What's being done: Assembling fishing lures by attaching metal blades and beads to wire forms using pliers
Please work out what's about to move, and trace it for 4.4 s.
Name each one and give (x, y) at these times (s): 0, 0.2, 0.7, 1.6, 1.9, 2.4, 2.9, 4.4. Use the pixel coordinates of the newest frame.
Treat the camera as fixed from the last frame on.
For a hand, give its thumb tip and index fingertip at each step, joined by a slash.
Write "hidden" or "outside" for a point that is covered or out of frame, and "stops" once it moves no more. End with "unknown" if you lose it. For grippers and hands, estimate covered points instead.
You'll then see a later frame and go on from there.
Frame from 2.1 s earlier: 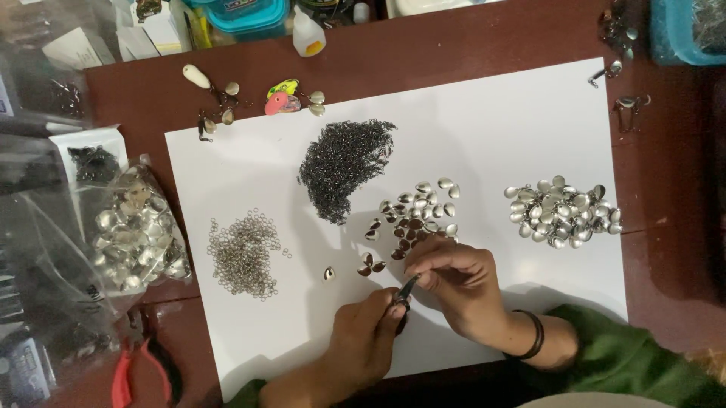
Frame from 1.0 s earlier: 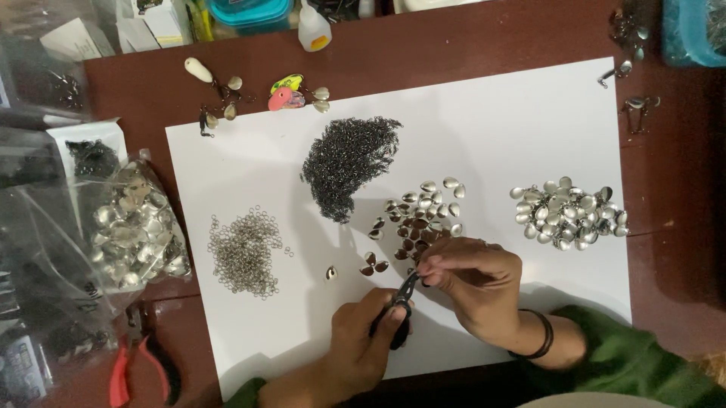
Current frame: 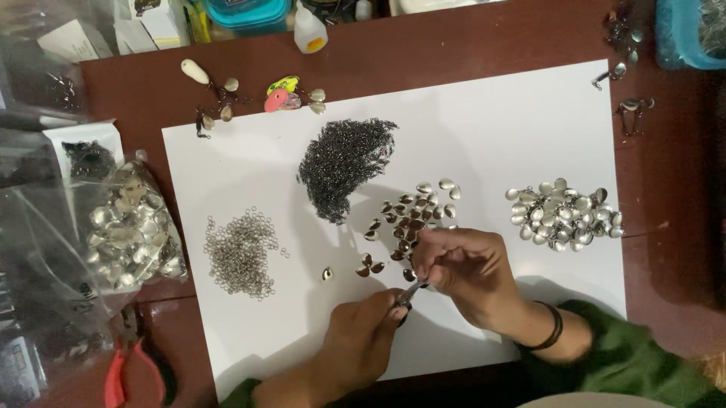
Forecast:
black-handled pliers: (403, 303) (401, 302) (400, 302) (401, 306) (391, 297) (375, 286) (377, 284) (392, 297)
silver spinner blade: hidden hidden hidden hidden hidden hidden (422, 194) (418, 267)
small metal split ring: (423, 281) (423, 282) (424, 285) (422, 280) (406, 262) (382, 242) (385, 242) (411, 263)
left hand: (400, 312)/(406, 301) (404, 312)/(408, 296) (395, 315)/(399, 299) (398, 316)/(409, 315) (393, 304)/(401, 303) (376, 288)/(389, 291) (377, 290)/(389, 289) (393, 305)/(404, 307)
right hand: (428, 278)/(429, 234) (425, 279)/(424, 228) (424, 280)/(420, 227) (423, 278)/(420, 205) (426, 256)/(435, 198) (430, 214)/(417, 200) (437, 216)/(424, 196) (435, 267)/(436, 277)

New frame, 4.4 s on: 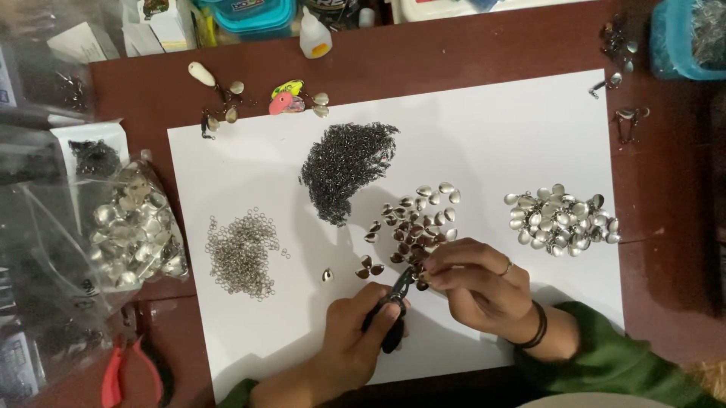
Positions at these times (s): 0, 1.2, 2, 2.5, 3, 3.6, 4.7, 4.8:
black-handled pliers: (394, 299) (398, 309) (397, 311) (400, 313) (400, 307) (402, 304) (388, 304) (393, 310)
silver spinner blade: (420, 270) (428, 285) (428, 287) (429, 289) (427, 278) (427, 279) (420, 283) (420, 283)
small metal split ring: (413, 266) (418, 279) (418, 282) (423, 283) (423, 276) (423, 282) hidden hidden
left hand: (395, 308)/(405, 310) (395, 315)/(408, 316) (396, 317)/(407, 319) (399, 320)/(408, 324) (400, 315)/(403, 326) (399, 313)/(407, 301) (381, 320)/(380, 292) (387, 321)/(385, 298)
right hand: (437, 270)/(438, 279) (435, 281)/(438, 292) (428, 292)/(438, 293) (439, 281)/(444, 290) (430, 272)/(434, 271) (425, 280)/(428, 276) (415, 277)/(419, 278) (413, 278)/(415, 280)

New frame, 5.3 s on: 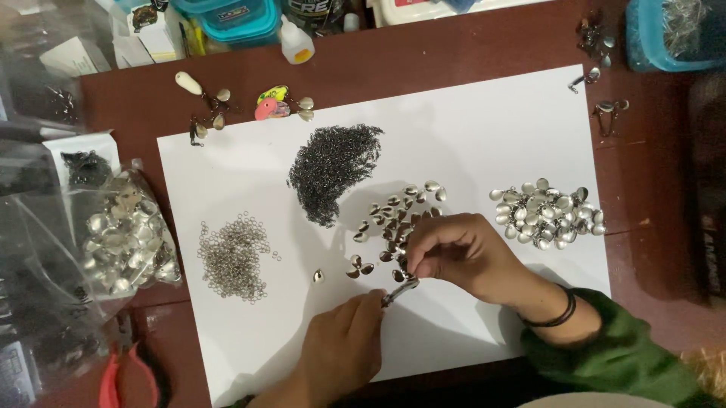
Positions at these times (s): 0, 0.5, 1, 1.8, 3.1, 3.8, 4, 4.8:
black-handled pliers: (388, 299) (388, 294) (388, 297) (388, 295) (388, 303) (375, 302) (373, 302) (383, 303)
silver spinner blade: (413, 279) (419, 276) (414, 275) hidden hidden hidden hidden (454, 264)
right hand: (413, 274)/(416, 273) (417, 269)/(416, 276) (417, 268)/(415, 276) (421, 267)/(414, 277) (414, 280)/(413, 283) (414, 266)/(417, 273) (412, 272)/(417, 275) (468, 263)/(459, 265)

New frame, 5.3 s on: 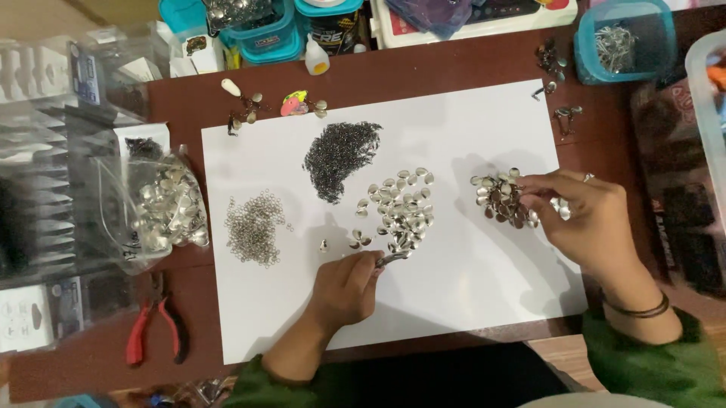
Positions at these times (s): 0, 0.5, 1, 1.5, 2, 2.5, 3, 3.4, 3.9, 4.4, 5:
black-handled pliers: (383, 261) (384, 260) (393, 278) (396, 293) (396, 297) (398, 299) (398, 296) (400, 290) (378, 253) (389, 255) (388, 256)
small metal split ring: hidden hidden hidden hidden hidden hidden hidden (305, 206) (410, 218) (406, 230) (400, 235)
left hand: (377, 266)/(377, 253) (376, 267)/(375, 253) (378, 274)/(380, 263) (378, 286)/(384, 275) (380, 290)/(386, 279) (381, 291)/(387, 279) (383, 289)/(387, 279) (384, 282)/(389, 274) (380, 260)/(384, 252) (389, 268)/(388, 249) (386, 267)/(388, 251)
right hand: (523, 203)/(520, 180) (533, 203)/(530, 175) (381, 231)/(371, 210) (283, 223)/(281, 226) (281, 220)/(281, 221) (276, 221)/(272, 217) (298, 224)/(270, 209) (317, 215)/(301, 207) (413, 223)/(420, 202) (411, 232)/(423, 210) (417, 236)/(437, 205)

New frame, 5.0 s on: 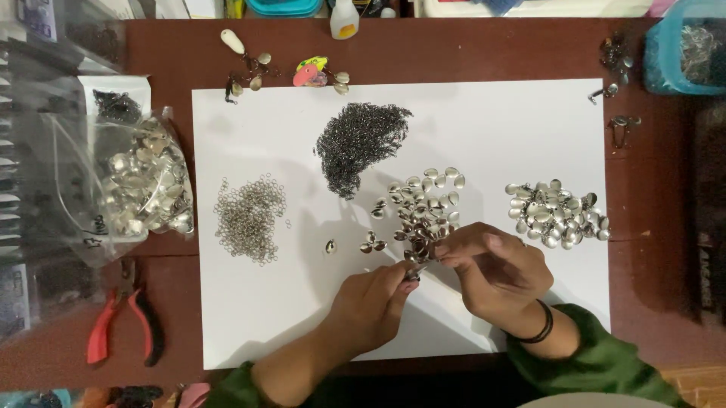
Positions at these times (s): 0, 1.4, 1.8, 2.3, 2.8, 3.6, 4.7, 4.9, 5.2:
left hand: (410, 284)/(413, 266) (410, 283)/(413, 273) (410, 286)/(411, 274) (412, 288)/(412, 280) (407, 288)/(412, 277) (403, 285)/(407, 275) (401, 283)/(406, 275) (401, 283)/(405, 278) (401, 283)/(402, 282)
right hand: (450, 255)/(492, 231) (432, 262)/(443, 261) (430, 265)/(443, 265) (427, 272)/(444, 267) (429, 269)/(443, 268) (425, 267)/(445, 268) (426, 259)/(440, 257) stops

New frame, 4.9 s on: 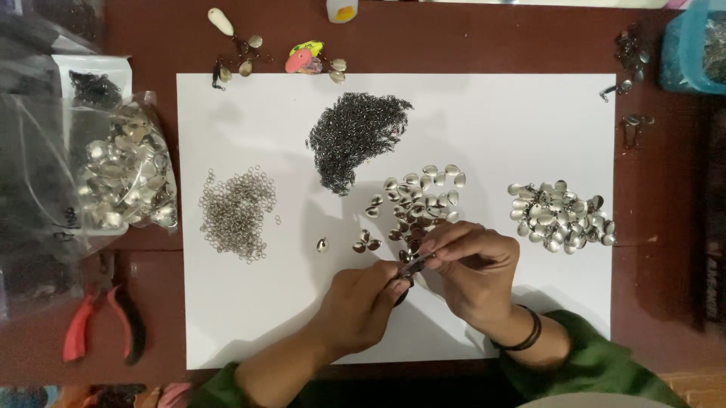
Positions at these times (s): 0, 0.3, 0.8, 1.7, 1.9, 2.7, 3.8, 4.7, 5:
black-handled pliers: (406, 272) (404, 273) (406, 272) (382, 257) (364, 248) (325, 255) (304, 233) (294, 193) (292, 191)
small metal split ring: (428, 256) (427, 254) (429, 252) (428, 228) (428, 228) hidden hidden hidden hidden
left hand: (401, 284)/(405, 279) (401, 283)/(403, 283) (400, 284)/(401, 282) (383, 266)/(391, 262) (367, 250)/(380, 255) (327, 263)/(340, 257) (311, 244)/(314, 232) (304, 210)/(301, 197) (301, 208)/(296, 196)
right hand: (427, 263)/(444, 260) (426, 261)/(440, 257) (426, 259)/(442, 255) (429, 239)/(439, 225) (426, 233)/(429, 218) (437, 259)/(435, 240) (481, 264)/(477, 249) (485, 263)/(481, 251) (477, 253)/(473, 241)

